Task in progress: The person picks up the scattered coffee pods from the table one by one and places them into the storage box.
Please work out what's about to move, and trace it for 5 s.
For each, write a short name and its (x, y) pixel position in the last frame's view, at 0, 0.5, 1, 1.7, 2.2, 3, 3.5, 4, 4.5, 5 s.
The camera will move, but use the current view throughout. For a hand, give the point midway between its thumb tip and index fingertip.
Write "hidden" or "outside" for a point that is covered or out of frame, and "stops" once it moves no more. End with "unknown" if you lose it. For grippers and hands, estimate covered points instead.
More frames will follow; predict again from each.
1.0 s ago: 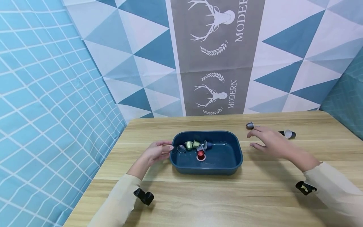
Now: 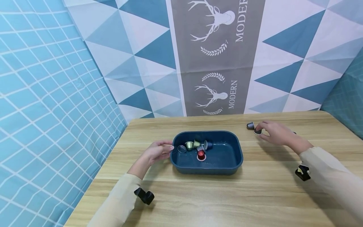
dark gray coffee pod: (258, 131) (258, 129) (258, 131) (259, 133) (259, 133) (258, 132) (256, 132) (252, 132) (248, 131) (243, 131)
right hand: (256, 134) (254, 132) (255, 134) (254, 135) (254, 136) (254, 135) (251, 135) (247, 135) (243, 133) (238, 134)

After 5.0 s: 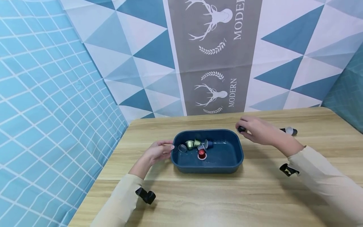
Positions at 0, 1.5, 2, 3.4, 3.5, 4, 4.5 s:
dark gray coffee pod: (242, 129) (211, 131) (199, 135) (193, 150) (193, 150) (190, 153) (190, 153)
right hand: (237, 132) (207, 136) (194, 140) (190, 150) (190, 150) (194, 147) (211, 134)

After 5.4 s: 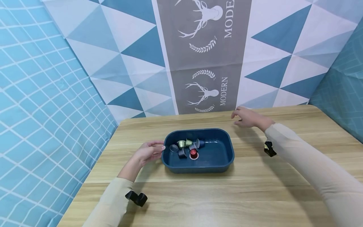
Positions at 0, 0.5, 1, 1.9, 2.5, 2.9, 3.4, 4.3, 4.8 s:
blue-gray coffee pod: hidden (241, 122) (242, 124) (241, 124) (236, 125) (234, 125) (229, 126) (222, 129) (217, 135)
right hand: (231, 121) (238, 122) (238, 123) (237, 126) (232, 127) (230, 128) (226, 129) (217, 133) (212, 138)

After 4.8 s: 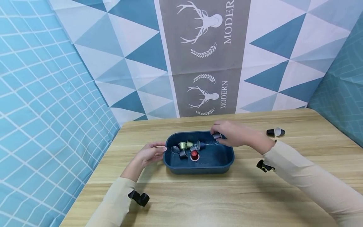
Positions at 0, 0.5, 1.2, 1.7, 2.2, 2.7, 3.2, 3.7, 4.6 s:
blue-gray coffee pod: (217, 136) (210, 138) (196, 143) (187, 151) stops
right hand: (212, 139) (206, 141) (193, 144) (184, 149) (189, 147) (198, 145) (208, 140) (228, 133) (265, 127)

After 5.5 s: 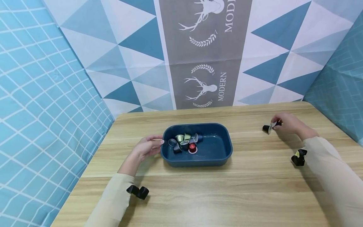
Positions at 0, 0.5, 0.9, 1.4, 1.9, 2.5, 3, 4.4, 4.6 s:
right hand: (273, 126) (272, 126) (272, 126) (273, 126) (273, 125) (273, 125) (274, 126) (272, 120) (273, 118)

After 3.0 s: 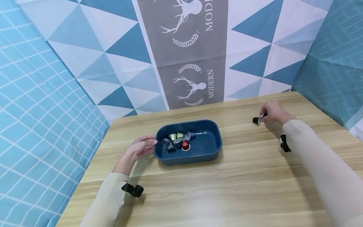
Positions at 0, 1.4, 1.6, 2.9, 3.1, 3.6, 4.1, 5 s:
black coffee pod with silver lid: (264, 115) (265, 111) (265, 110) (256, 111) (253, 110) (243, 112) (232, 115) (223, 118)
right hand: (262, 118) (259, 113) (260, 111) (252, 114) (248, 113) (238, 115) (228, 119) (218, 122)

